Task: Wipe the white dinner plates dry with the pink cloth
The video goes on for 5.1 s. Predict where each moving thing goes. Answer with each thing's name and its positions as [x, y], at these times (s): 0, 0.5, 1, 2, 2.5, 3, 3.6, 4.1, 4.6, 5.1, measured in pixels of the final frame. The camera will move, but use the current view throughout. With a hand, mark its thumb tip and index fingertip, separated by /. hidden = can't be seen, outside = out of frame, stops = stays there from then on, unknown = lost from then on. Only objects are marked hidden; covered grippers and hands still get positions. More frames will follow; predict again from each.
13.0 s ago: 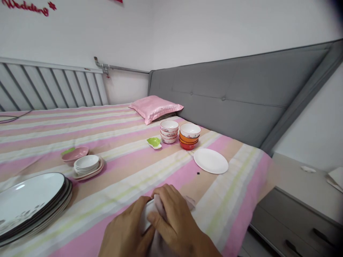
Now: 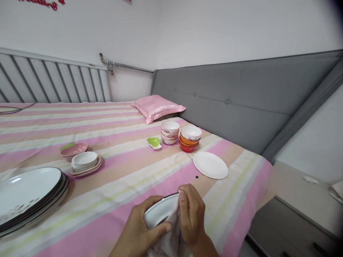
white dinner plate with dark rim: [162, 213] [155, 213] [156, 208] [157, 206] [157, 206] [161, 216] [166, 217] [167, 212] [165, 227] [167, 209]
pink cloth: [170, 238] [165, 241] [167, 235] [169, 225] [170, 224] [175, 218] [177, 220] [181, 223] [180, 241] [181, 226]
left hand: [172, 223]/[168, 202] [161, 208]/[166, 214] [158, 205]/[164, 201] [148, 191]/[156, 191] [152, 192]/[154, 191] [178, 225]/[170, 210] [186, 246]/[170, 220] [182, 235]/[168, 222] [185, 242]/[169, 234] [174, 222]/[168, 218]
right hand: [182, 195]/[177, 196] [158, 209]/[159, 186] [166, 193]/[163, 184] [173, 195]/[181, 180] [180, 193]/[178, 191] [178, 203]/[172, 199] [184, 191]/[180, 186] [188, 186]/[180, 181] [176, 206]/[175, 211] [188, 184]/[184, 196]

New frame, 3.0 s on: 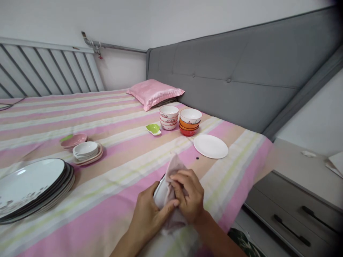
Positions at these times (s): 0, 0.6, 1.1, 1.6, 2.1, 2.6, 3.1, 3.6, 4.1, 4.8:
white dinner plate with dark rim: [161, 194] [166, 194] [167, 190] [166, 203] [167, 188] [168, 187] [156, 198] [160, 194] [159, 187] [154, 200]
pink cloth: [174, 194] [177, 196] [181, 198] [180, 213] [181, 200] [181, 201] [185, 197] [175, 208] [173, 202] [182, 199]
left hand: [178, 200]/[170, 188] [185, 216]/[171, 197] [182, 208]/[169, 198] [184, 213]/[171, 208] [174, 198]/[169, 195] [172, 197]/[168, 195] [161, 202]/[165, 197] [166, 197]/[157, 200] [156, 194]/[156, 186] [159, 204]/[161, 206]
right hand: [177, 182]/[171, 178] [183, 170]/[178, 167] [187, 166]/[178, 163] [175, 184]/[175, 189] [186, 165]/[183, 175] [196, 162]/[192, 176] [157, 181]/[165, 188] [174, 175]/[175, 182] [183, 169]/[183, 179] [153, 187]/[164, 192]

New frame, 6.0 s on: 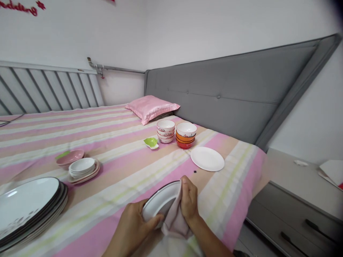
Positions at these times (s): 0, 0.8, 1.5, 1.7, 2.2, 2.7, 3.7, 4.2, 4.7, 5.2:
white dinner plate with dark rim: [162, 203] [154, 212] [158, 211] [159, 207] [159, 207] [164, 211] [162, 209] [160, 208] [158, 212] [160, 206]
pink cloth: [175, 219] [176, 229] [174, 227] [174, 227] [173, 224] [176, 231] stops
left hand: [160, 214]/[162, 206] [161, 215]/[161, 198] [163, 213]/[157, 201] [159, 208]/[152, 198] [155, 203]/[146, 196] [166, 217]/[159, 203] [159, 208]/[151, 200] [155, 205]/[143, 204] [160, 216]/[156, 202] [158, 209]/[154, 194]
right hand: [185, 179]/[183, 191] [162, 192]/[167, 195] [170, 194]/[171, 194] [174, 189]/[174, 193] [180, 188]/[174, 190] [182, 195]/[175, 192] [182, 187]/[179, 195] [181, 189]/[179, 198] [170, 195]/[171, 202] [176, 191]/[172, 191]

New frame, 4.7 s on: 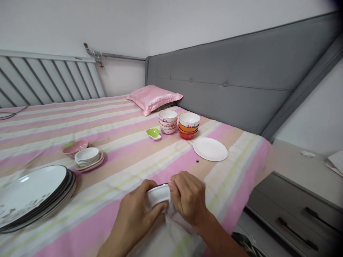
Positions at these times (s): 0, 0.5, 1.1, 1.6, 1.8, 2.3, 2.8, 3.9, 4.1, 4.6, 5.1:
white dinner plate with dark rim: [160, 198] [162, 193] [158, 189] [159, 189] [159, 189] [161, 189] [161, 190] [166, 190] [167, 192] [163, 193] [167, 189]
pink cloth: [177, 214] [178, 213] [175, 208] [175, 210] [175, 209] [181, 204] [177, 200] [183, 203] [183, 204] [177, 204] [183, 203]
left hand: [163, 202]/[158, 189] [160, 195]/[156, 181] [150, 187]/[144, 179] [151, 188]/[144, 180] [151, 187]/[144, 179] [151, 188]/[144, 180] [158, 192]/[151, 182] [164, 200]/[158, 181] [168, 203]/[163, 182] [165, 202]/[162, 180] [168, 201]/[161, 180]
right hand: [172, 183]/[173, 188] [178, 179]/[174, 179] [179, 175]/[177, 181] [168, 186]/[180, 165] [169, 190]/[179, 165] [188, 177]/[184, 170] [182, 185]/[174, 177] [186, 172]/[182, 169] [185, 176]/[179, 172] [172, 189]/[164, 184] [184, 170]/[182, 169]

